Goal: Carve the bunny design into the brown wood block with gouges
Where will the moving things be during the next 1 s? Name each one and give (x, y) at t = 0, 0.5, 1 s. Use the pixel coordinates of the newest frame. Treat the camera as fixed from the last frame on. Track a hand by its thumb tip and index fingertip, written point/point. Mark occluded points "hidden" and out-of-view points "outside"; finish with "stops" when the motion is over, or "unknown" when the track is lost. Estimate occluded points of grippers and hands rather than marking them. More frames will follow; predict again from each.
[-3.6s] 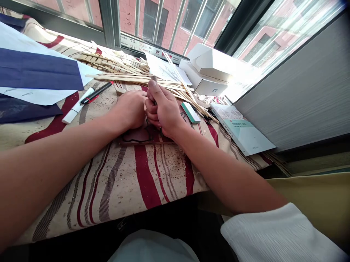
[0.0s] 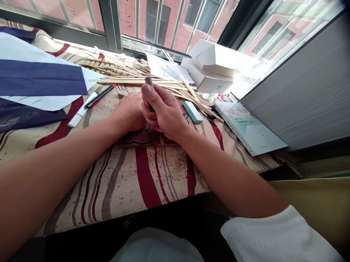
right hand: (131, 67)/(150, 101) (128, 80)/(145, 104) (138, 80)/(153, 101)

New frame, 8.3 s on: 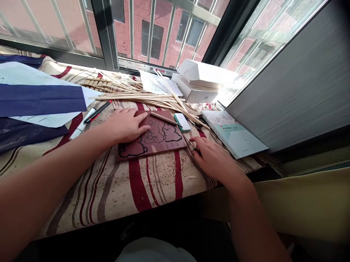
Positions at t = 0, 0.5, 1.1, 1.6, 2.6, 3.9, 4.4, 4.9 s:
gouge with long steel blade: (191, 146) (172, 158) (168, 165) (165, 166) (167, 168) (165, 164) stops
right hand: (196, 149)/(191, 143) (187, 177)/(173, 159) (182, 183)/(168, 165) (177, 184)/(164, 166) (185, 186)/(166, 168) (186, 189)/(167, 167) stops

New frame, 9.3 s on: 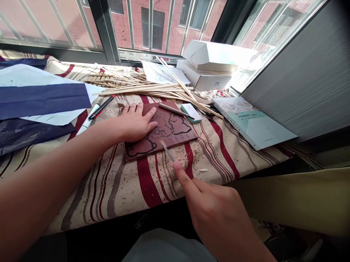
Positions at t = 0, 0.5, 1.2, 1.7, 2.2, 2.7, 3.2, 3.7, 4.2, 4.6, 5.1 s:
left hand: (155, 121)/(151, 107) (155, 121)/(152, 107) (155, 121)/(152, 107) (155, 121)/(152, 108) (156, 122)/(152, 109) (156, 122)/(152, 109) (156, 122)/(153, 108) (158, 123)/(153, 108) (164, 125)/(153, 109) stops
right hand: (199, 187)/(176, 163) (199, 188)/(175, 162) (204, 189)/(177, 163) (199, 188)/(174, 162) (200, 187)/(174, 162) (200, 186)/(175, 162) (197, 186)/(175, 163) (198, 188)/(176, 165) (198, 197)/(176, 166) (201, 198)/(175, 166) (205, 199)/(176, 164)

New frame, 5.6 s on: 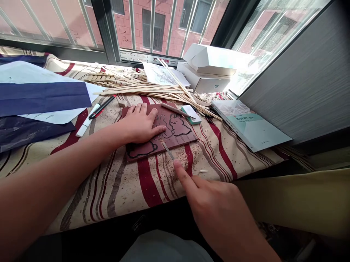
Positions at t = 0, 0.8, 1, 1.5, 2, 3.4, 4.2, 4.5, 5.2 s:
gouge with long steel blade: (174, 161) (177, 168) (177, 167) (179, 167) (173, 158) (174, 163) (175, 163) (177, 166) (173, 164)
right hand: (205, 198)/(177, 166) (205, 204)/(178, 171) (205, 201)/(178, 169) (198, 188)/(179, 168) (203, 188)/(177, 162) (203, 195)/(174, 163) (202, 195)/(175, 163) stops

